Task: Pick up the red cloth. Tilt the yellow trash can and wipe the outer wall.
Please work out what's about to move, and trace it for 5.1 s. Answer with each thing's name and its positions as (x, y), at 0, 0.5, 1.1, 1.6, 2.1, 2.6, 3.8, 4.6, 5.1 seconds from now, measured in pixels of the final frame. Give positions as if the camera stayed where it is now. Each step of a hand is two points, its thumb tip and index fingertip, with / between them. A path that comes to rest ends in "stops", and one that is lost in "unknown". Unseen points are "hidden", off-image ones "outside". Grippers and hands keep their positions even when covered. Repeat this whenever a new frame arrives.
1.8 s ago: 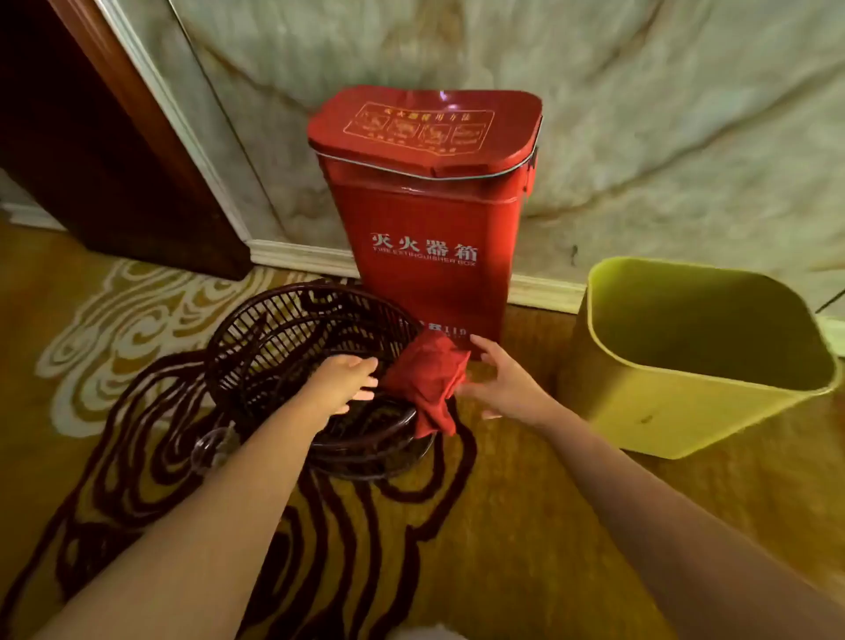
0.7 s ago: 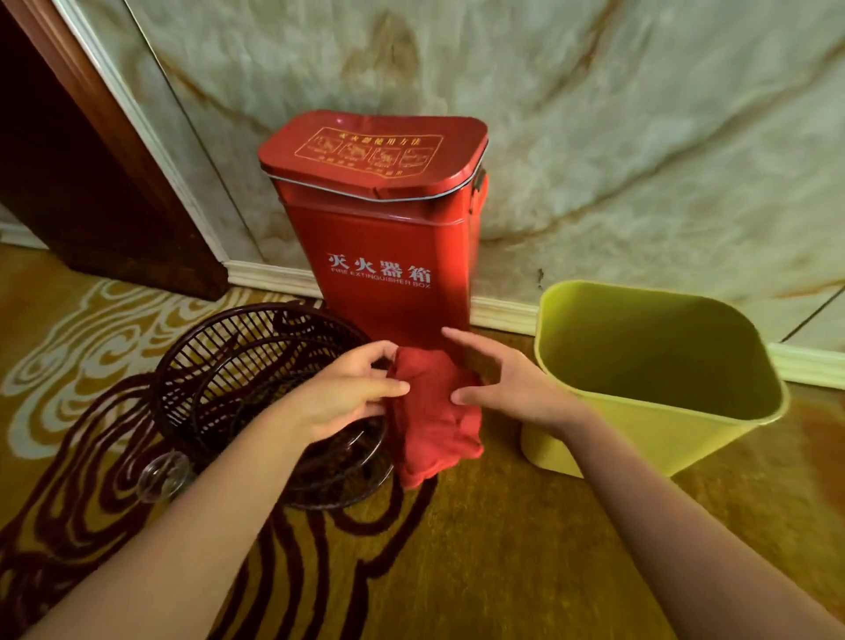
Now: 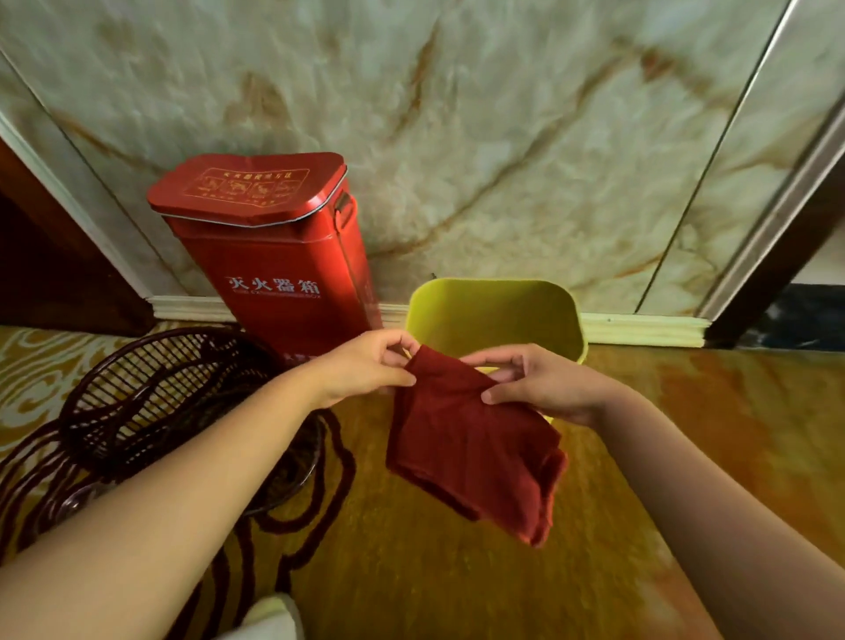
red cloth: (473, 442) (552, 453) (521, 415) (536, 363) (493, 434) (525, 437) (474, 391) (471, 363) (571, 398)
yellow trash can: (496, 337) (492, 357) (489, 485) (472, 463) (462, 468) (466, 467) (460, 451) (500, 426) (487, 401)
left hand: (415, 384)/(423, 363) (460, 368)/(471, 368) (410, 436)/(422, 426) (416, 404)/(425, 391) (380, 449)/(394, 405) (390, 436)/(401, 404) (406, 409)/(422, 348) (426, 361)/(440, 332) (430, 420)/(443, 404)
right hand: (482, 403)/(452, 371) (565, 433)/(554, 398) (533, 407)/(528, 368) (504, 391)/(498, 356) (450, 414)/(465, 382) (481, 410)/(497, 387) (472, 356)/(466, 339) (432, 360)/(437, 328) (546, 376)/(557, 353)

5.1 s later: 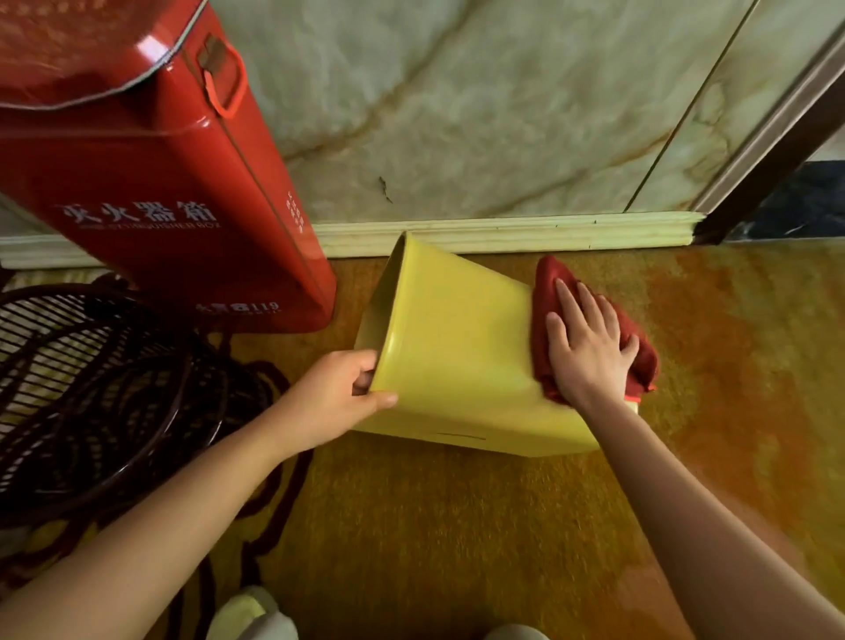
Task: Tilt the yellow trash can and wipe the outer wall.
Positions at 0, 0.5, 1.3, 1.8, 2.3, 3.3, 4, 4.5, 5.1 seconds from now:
red cloth: (581, 337) (559, 327) (475, 300) (451, 311) (535, 332) (500, 290) (552, 304) (533, 272) (546, 343)
yellow trash can: (475, 354) (442, 347) (446, 352) (440, 346) (434, 322) (430, 296) (453, 278) (449, 257) (467, 246)
left hand: (405, 397)/(421, 373) (424, 301)/(437, 281) (412, 312)/(425, 280) (388, 324)/(389, 258) (393, 399)/(392, 403) (398, 268)/(416, 251) (485, 253)/(478, 204) (423, 268)/(409, 277) (486, 252)/(477, 257)
right hand: (551, 311)/(560, 278) (548, 301)/(539, 280) (426, 309)/(452, 250) (404, 315)/(408, 268) (520, 305)/(527, 289) (474, 280)/(489, 241) (555, 265)/(561, 255) (511, 279)/(548, 229) (561, 330)/(572, 297)

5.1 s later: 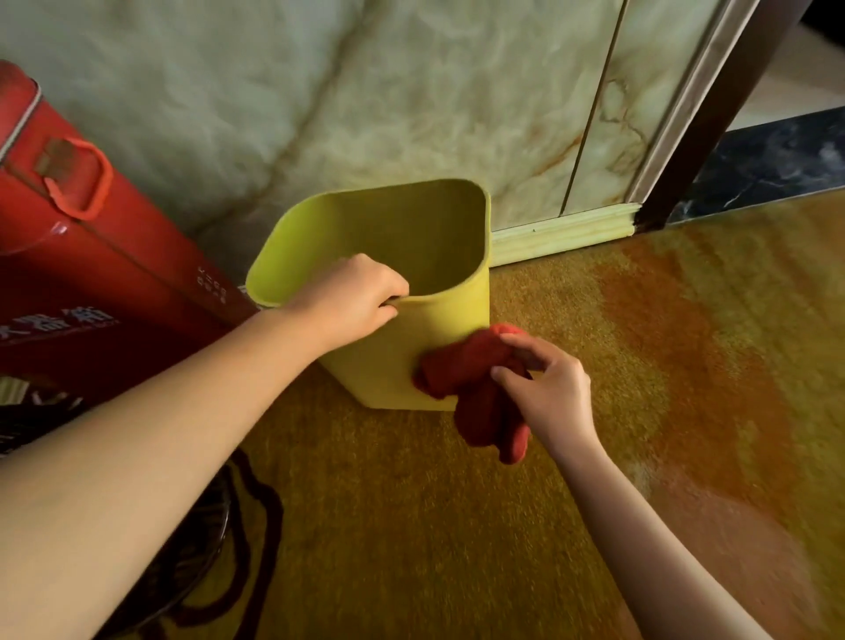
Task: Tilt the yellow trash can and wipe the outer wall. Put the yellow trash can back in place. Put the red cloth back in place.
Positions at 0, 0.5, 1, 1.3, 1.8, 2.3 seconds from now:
red cloth: (481, 387) (479, 453) (445, 500) (291, 564) outside (71, 525)
yellow trash can: (389, 293) (396, 311) (412, 313) stops
left hand: (396, 305)/(388, 312) (408, 352)/(412, 353) (361, 408)/(366, 378) (285, 526)/(293, 458) outside (3, 526)/(4, 508)
right hand: (493, 370)/(498, 333) (488, 424)/(487, 391) (444, 462)/(439, 424) (286, 515)/(255, 489) (34, 520)/outside (105, 457)/(94, 433)

